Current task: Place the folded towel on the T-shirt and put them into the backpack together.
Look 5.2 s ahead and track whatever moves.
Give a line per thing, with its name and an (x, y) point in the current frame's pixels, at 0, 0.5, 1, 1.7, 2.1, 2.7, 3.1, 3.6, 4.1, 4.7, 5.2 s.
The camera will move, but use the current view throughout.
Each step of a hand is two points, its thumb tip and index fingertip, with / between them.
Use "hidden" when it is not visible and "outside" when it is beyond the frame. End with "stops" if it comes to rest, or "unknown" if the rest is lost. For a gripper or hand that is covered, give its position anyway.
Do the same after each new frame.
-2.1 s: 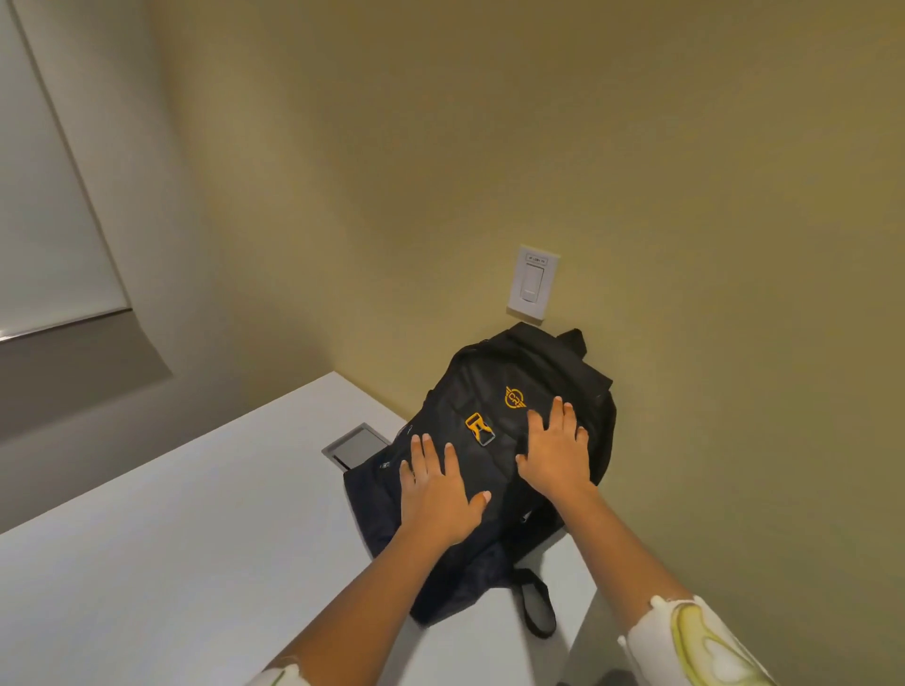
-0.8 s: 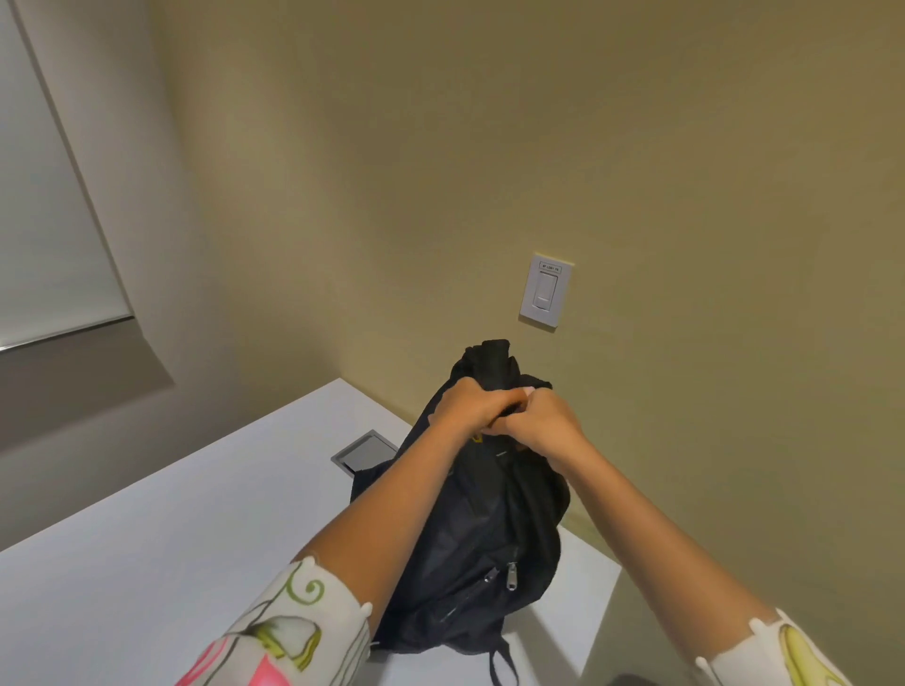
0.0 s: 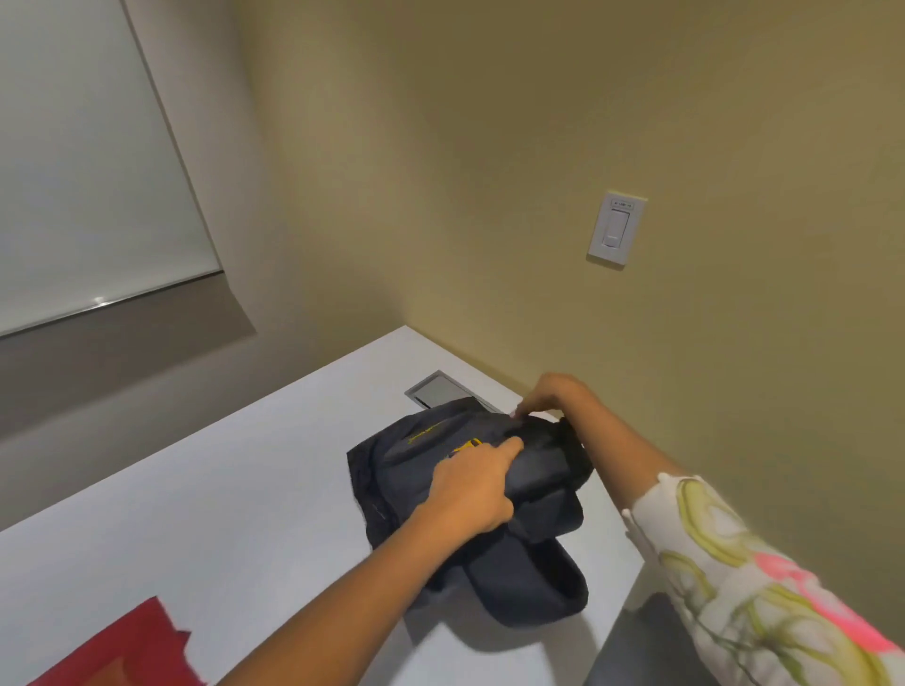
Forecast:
black backpack with yellow buckle: (467, 502) (475, 551) (451, 539) (341, 477) (331, 464) (329, 476) (332, 470) (334, 465) (340, 459) (331, 493) (310, 499)
left hand: (500, 506)/(517, 457) (494, 615)/(474, 538) (458, 625)/(453, 534) (366, 550)/(343, 496) (360, 525)/(333, 485) (372, 455)/(395, 442) (350, 465)/(374, 453) (347, 451)/(372, 446) (360, 440)/(381, 439) (393, 463)/(370, 484) (386, 513)/(388, 524)
right hand: (513, 426)/(541, 414) (533, 520)/(560, 504) (495, 514)/(506, 481) (379, 478)/(393, 450) (395, 436)/(391, 442) (392, 457)/(391, 454) (395, 465)/(394, 451) (383, 454)/(384, 447) (409, 447)/(406, 450) (414, 477)/(410, 477) (400, 502)/(397, 505)

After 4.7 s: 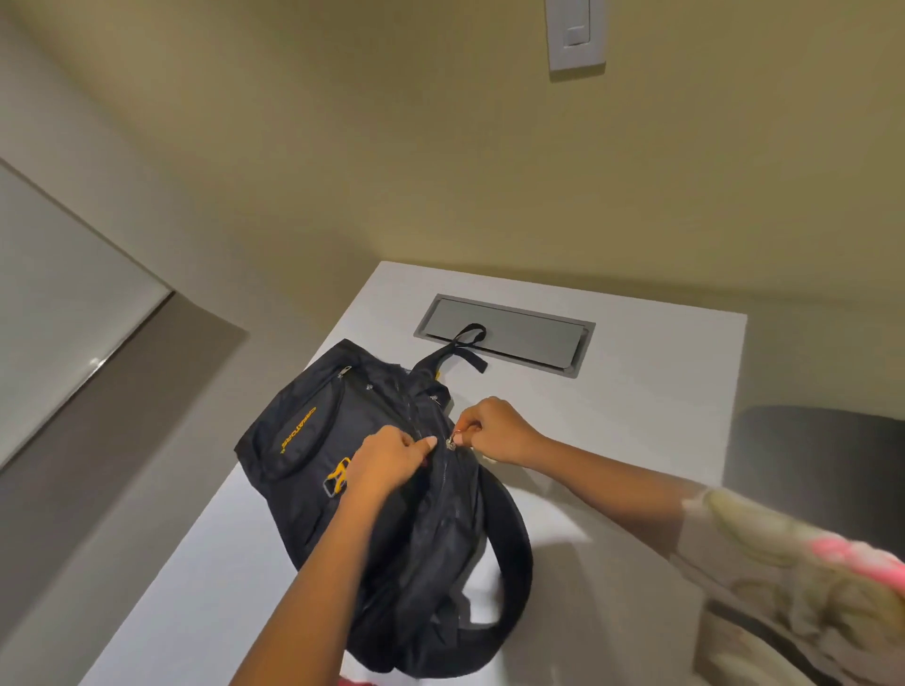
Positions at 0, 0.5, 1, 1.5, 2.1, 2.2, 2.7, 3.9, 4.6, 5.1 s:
black backpack with yellow buckle: (379, 495) (369, 496) (365, 495) (371, 495) (369, 493) (370, 493) (381, 491) (400, 473) (401, 484) (400, 473)
left hand: (429, 435)/(415, 466) (445, 491)/(452, 502) (431, 518)/(441, 525) (354, 628)/(359, 649) (341, 644)/(345, 642) (330, 653)/(336, 648) (285, 683)/(290, 678) (270, 612)/(271, 606) outside outside
right hand: (457, 438)/(453, 438) (454, 476)/(452, 477) (431, 480)/(451, 460) (452, 471)/(470, 453) (381, 608)/(375, 594) (384, 602)/(381, 591) (362, 626)/(369, 598) (324, 631)/(329, 623) (337, 650)/(344, 632) outside

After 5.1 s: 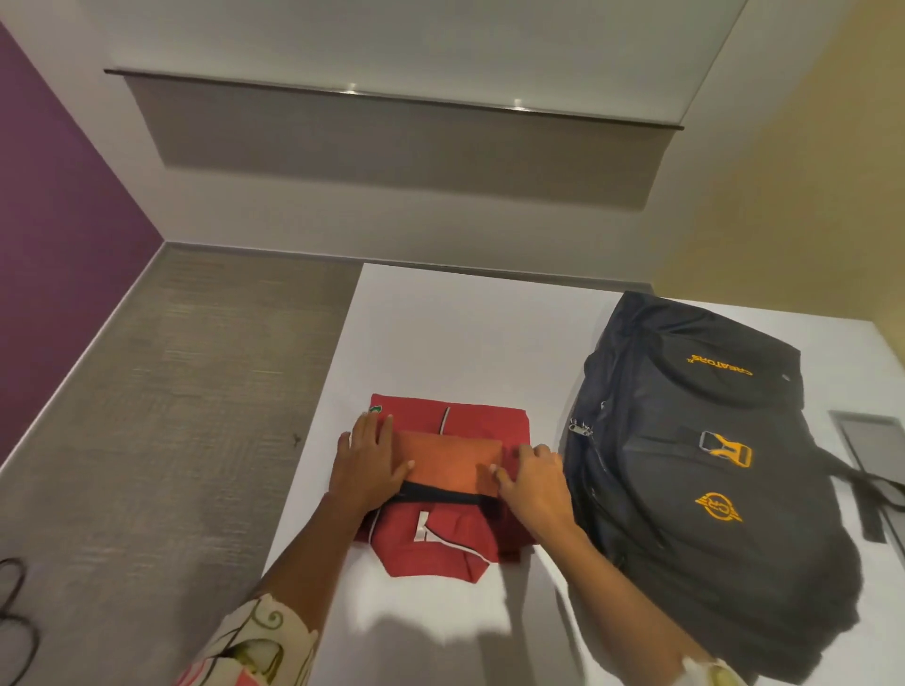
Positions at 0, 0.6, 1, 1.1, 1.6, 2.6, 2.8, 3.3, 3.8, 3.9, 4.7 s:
black backpack with yellow buckle: (707, 474) (707, 474) (707, 474) (707, 474) (707, 474) (707, 474) (707, 474) (672, 459) (665, 462) stops
red T-shirt with folded orange towel: (445, 478) (438, 477) (441, 479) (441, 478) (435, 475) (596, 462) (689, 474) outside outside outside outside
left hand: (411, 458)/(387, 416) (407, 468)/(354, 444) (409, 470)/(379, 459) (409, 469)/(381, 460) (414, 462)/(392, 456) (608, 472)/(582, 411) (732, 542)/(723, 465) (700, 572)/(712, 565) (690, 603)/(710, 612) (700, 620)/(712, 613) (667, 621)/(702, 588)
right hand: (492, 460)/(517, 451) (471, 464)/(531, 451) (472, 462)/(504, 466) (470, 460)/(504, 465) (447, 449)/(513, 424) (580, 404)/(589, 434) (685, 431)/(714, 463) outside outside outside outside

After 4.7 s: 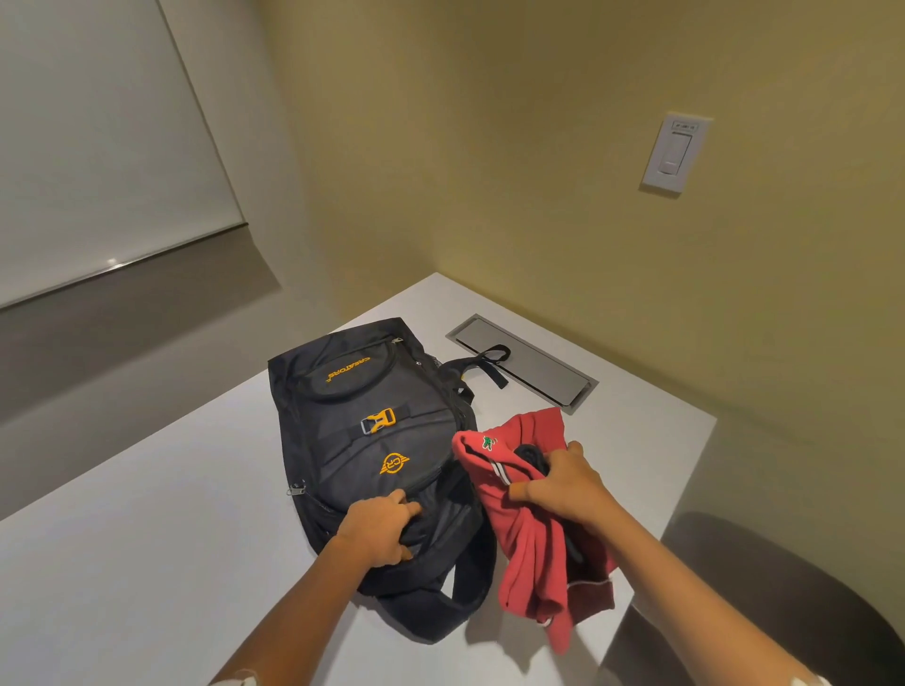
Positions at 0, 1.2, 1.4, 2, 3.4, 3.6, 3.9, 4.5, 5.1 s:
black backpack with yellow buckle: (382, 450) (376, 442) (379, 437) (371, 406) (378, 427) (381, 429) (378, 429) stops
red T-shirt with folded orange towel: (537, 516) (460, 498) (455, 493) (371, 442) (372, 441) (373, 438) (372, 440) (386, 448) (379, 457)
left hand: (407, 553)/(417, 509) (357, 343)/(357, 344) (354, 328)/(350, 345) (319, 286)/(322, 305) (333, 312)/(331, 331) (333, 315)/(332, 338) (333, 318)/(333, 337) (342, 331)/(341, 350) (352, 368)/(352, 383)
right hand: (504, 486)/(534, 463) (423, 504)/(451, 481) (417, 481)/(448, 456) (345, 414)/(378, 404) (340, 419)/(385, 393) (337, 416)/(378, 391) (337, 419)/(375, 390) (345, 473)/(374, 413) (353, 467)/(388, 422)

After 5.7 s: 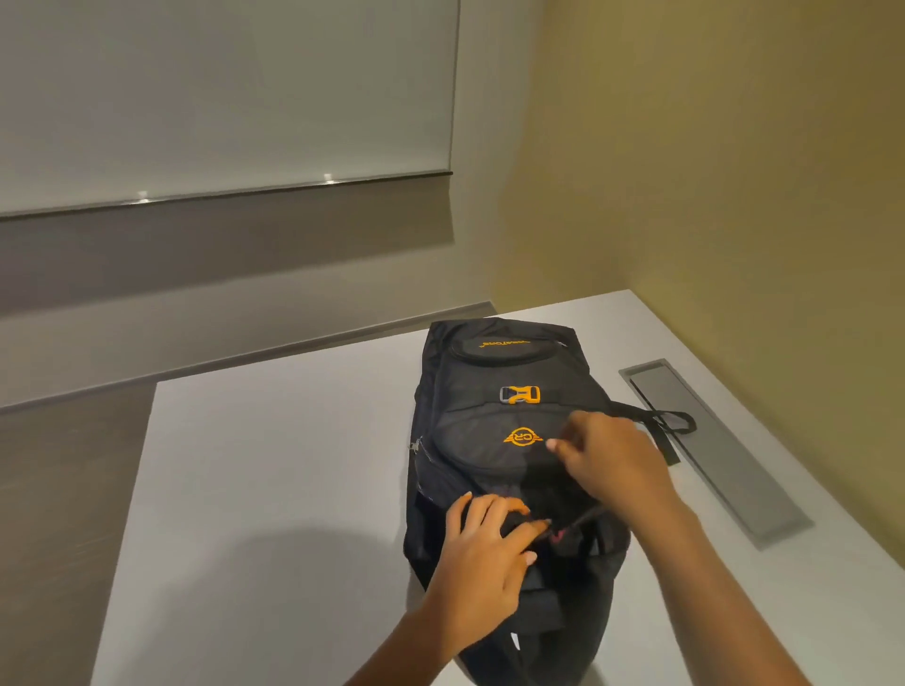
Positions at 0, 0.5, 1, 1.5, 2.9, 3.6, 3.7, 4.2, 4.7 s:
black backpack with yellow buckle: (516, 453) (508, 445) (504, 445) (510, 467) (514, 495) (514, 485) (515, 484) (514, 481) (515, 489)
left hand: (521, 551)/(542, 521) (397, 456)/(402, 437) (419, 447)/(416, 437) (410, 489)/(407, 475) (388, 579)/(413, 566) (422, 539)/(413, 545) (426, 538)/(422, 545) (432, 516)/(424, 539) (428, 520)/(421, 530)
right hand: (538, 446)/(554, 435) (482, 470)/(488, 432) (489, 472)/(491, 435) (487, 501)/(492, 451) (423, 554)/(433, 555) (426, 543)/(437, 549) (430, 542)/(440, 546) (433, 545)/(436, 553) (478, 571)/(483, 585)

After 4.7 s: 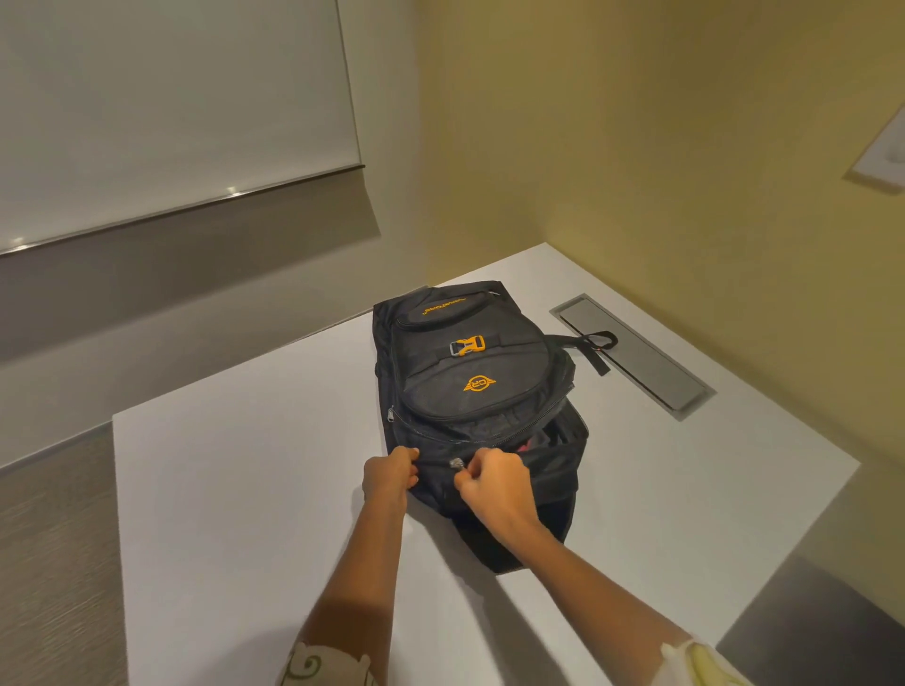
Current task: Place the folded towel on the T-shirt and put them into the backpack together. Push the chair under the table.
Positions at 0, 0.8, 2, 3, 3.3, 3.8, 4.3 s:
black backpack with yellow buckle: (478, 396) (504, 401) (540, 382) (542, 371) (534, 365) (528, 366) (507, 365)
left hand: (414, 453)/(409, 463) (537, 461)/(534, 443) (597, 421)/(577, 398) (585, 395)/(564, 392) (582, 391)/(563, 392) (535, 341)/(524, 353) (422, 336)/(406, 363)
right hand: (463, 472)/(469, 482) (550, 452)/(550, 451) (604, 408)/(602, 409) (596, 363)/(593, 363) (587, 355)/(587, 356) (592, 354)/(595, 354) (541, 305)/(556, 332)

